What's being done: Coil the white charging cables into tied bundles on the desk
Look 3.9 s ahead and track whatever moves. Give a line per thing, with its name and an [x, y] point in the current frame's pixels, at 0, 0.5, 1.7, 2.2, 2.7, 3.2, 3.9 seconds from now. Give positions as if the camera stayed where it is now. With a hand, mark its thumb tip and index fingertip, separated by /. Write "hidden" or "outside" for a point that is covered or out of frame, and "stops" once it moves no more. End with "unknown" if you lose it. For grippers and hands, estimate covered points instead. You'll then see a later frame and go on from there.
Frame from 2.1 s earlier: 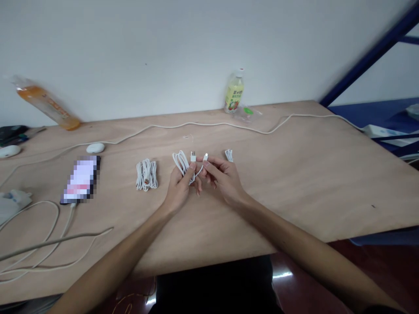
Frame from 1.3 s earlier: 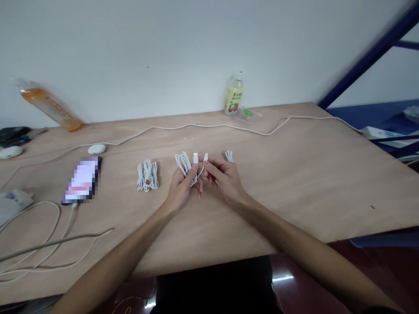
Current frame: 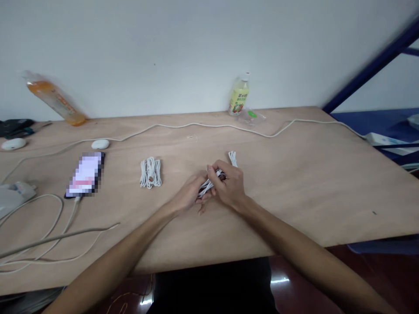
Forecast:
white charging cable: [209, 183] [210, 179] [211, 176] [212, 176] [212, 177] [214, 175] [211, 177]
left hand: [217, 172]/[212, 193] [212, 169]/[211, 188] [208, 171]/[206, 182] [209, 176]/[210, 181] [210, 174]/[213, 184] [212, 177]/[209, 175] [210, 174]/[212, 185]
right hand: [207, 167]/[212, 179] [208, 165]/[215, 179] [208, 163]/[213, 179] [211, 160]/[215, 180] [211, 163]/[216, 179] [212, 159]/[221, 178] [209, 165]/[212, 178]

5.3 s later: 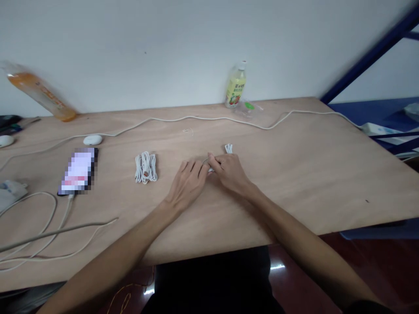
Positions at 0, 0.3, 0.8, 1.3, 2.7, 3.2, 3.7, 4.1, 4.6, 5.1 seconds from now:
white charging cable: [210, 169] [206, 169] [210, 171] [210, 170] [211, 170] [190, 147] [192, 150] [193, 149] [201, 152] [200, 153]
thin white twist tie: hidden hidden hidden hidden hidden [205, 162] [201, 159] [198, 156] stops
left hand: [209, 171]/[206, 170] [205, 170]/[206, 168] [209, 172]/[204, 170] [209, 171]/[208, 172] [210, 173]/[208, 173] [187, 152]/[189, 162] [190, 154]/[188, 165] [193, 150]/[191, 166] [202, 153]/[197, 171] [201, 151]/[195, 170]
right hand: [204, 152]/[216, 173] [206, 155]/[220, 172] [204, 157]/[216, 173] [206, 153]/[216, 172] [202, 153]/[217, 173] [208, 157]/[208, 160] [203, 162]/[202, 164] [204, 155]/[203, 159] [204, 156]/[202, 160] [201, 159]/[199, 162]

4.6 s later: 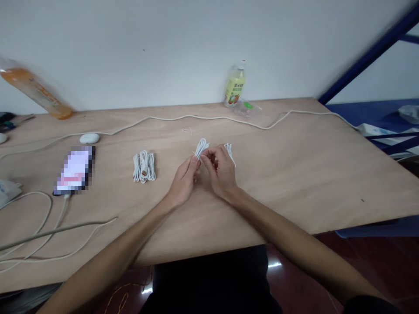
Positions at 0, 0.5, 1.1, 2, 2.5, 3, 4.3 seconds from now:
white charging cable: [200, 151] [199, 152] [194, 154] [196, 155] [195, 155] [199, 159] [195, 163]
left hand: [201, 152]/[196, 170] [200, 150]/[194, 170] [189, 154]/[184, 169] [190, 154]/[184, 171] [192, 157]/[182, 172] [198, 158]/[190, 176] [201, 156]/[198, 147]
right hand: [203, 155]/[201, 159] [199, 158]/[198, 161] [197, 158]/[197, 161] [200, 156]/[195, 161] [199, 157]/[194, 164] [205, 157]/[203, 167] [198, 159]/[203, 169]

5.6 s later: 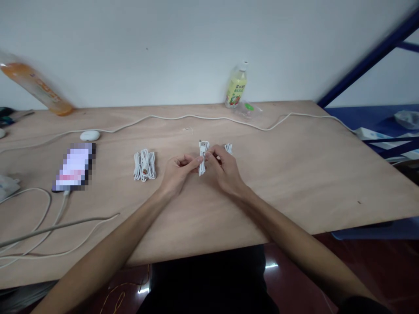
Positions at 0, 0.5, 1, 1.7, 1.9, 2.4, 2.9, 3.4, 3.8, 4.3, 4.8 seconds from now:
white charging cable: [203, 158] [201, 156] [201, 155] [200, 155] [197, 154] [196, 153] [197, 156] [196, 153] stops
left hand: [206, 158]/[198, 164] [205, 160]/[201, 156] [205, 161]/[199, 156] [206, 161]/[199, 156] [204, 158]/[197, 156] [204, 158]/[195, 156] [204, 160]/[197, 157] [203, 159]/[194, 155] [203, 158]/[195, 158] [203, 157]/[198, 158] [203, 158]/[199, 158]
right hand: [206, 153]/[207, 162] [204, 153]/[206, 163] [200, 154]/[207, 165] [201, 151]/[208, 162] [206, 151]/[207, 153] [203, 155]/[199, 158] [203, 156]/[202, 161] [206, 154]/[203, 155] [202, 155]/[202, 158] [199, 159]/[204, 157] [199, 159]/[207, 158]

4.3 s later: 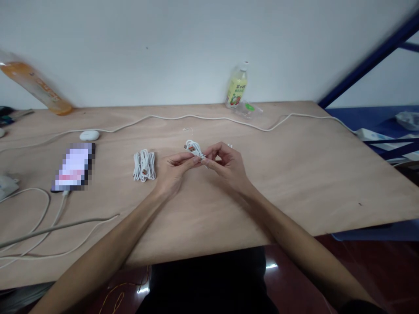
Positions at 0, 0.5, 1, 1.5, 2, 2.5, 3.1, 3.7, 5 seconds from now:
white charging cable: [196, 152] [199, 153] [195, 156] [199, 159] [201, 161] [197, 162] [205, 160] [202, 161] [204, 157]
left hand: [203, 158]/[198, 158] [204, 158]/[199, 159] [202, 156]/[199, 155] [204, 159]/[203, 155] [204, 158]/[205, 154] [204, 156]/[203, 168] [209, 164]/[205, 166] [203, 159]/[207, 166] [208, 161]/[211, 166]
right hand: [199, 159]/[204, 157] [199, 159]/[208, 158] [198, 164]/[202, 159] [199, 155]/[204, 161] [200, 154]/[203, 161] [201, 151]/[204, 155] [202, 151]/[208, 156] [198, 155]/[201, 159] [200, 154]/[210, 161]

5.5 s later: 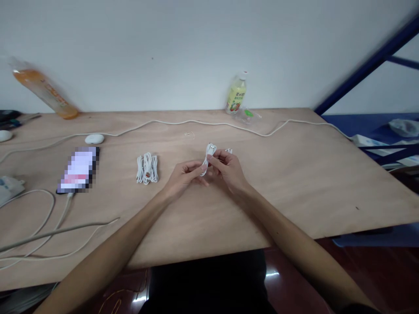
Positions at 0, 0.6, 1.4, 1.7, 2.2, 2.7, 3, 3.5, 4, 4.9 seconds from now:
white charging cable: [208, 159] [209, 157] [209, 156] [210, 157] [210, 157] [209, 157] [219, 151] [240, 159] [235, 154] [235, 158]
left hand: [211, 167]/[215, 167] [214, 169]/[215, 171] [214, 172]/[214, 166] [215, 173]/[215, 166] [215, 175]/[215, 167] [214, 173]/[216, 170] [213, 168]/[213, 167] [210, 165]/[212, 165] [210, 164]/[212, 166] unknown
right hand: [204, 154]/[212, 162] [205, 154]/[213, 162] [208, 152]/[209, 158] [209, 149]/[211, 157] [211, 147]/[211, 160] [204, 154]/[207, 161] [215, 146]/[216, 153] [235, 152]/[238, 152] [227, 157]/[236, 153] [171, 158]/[173, 162]

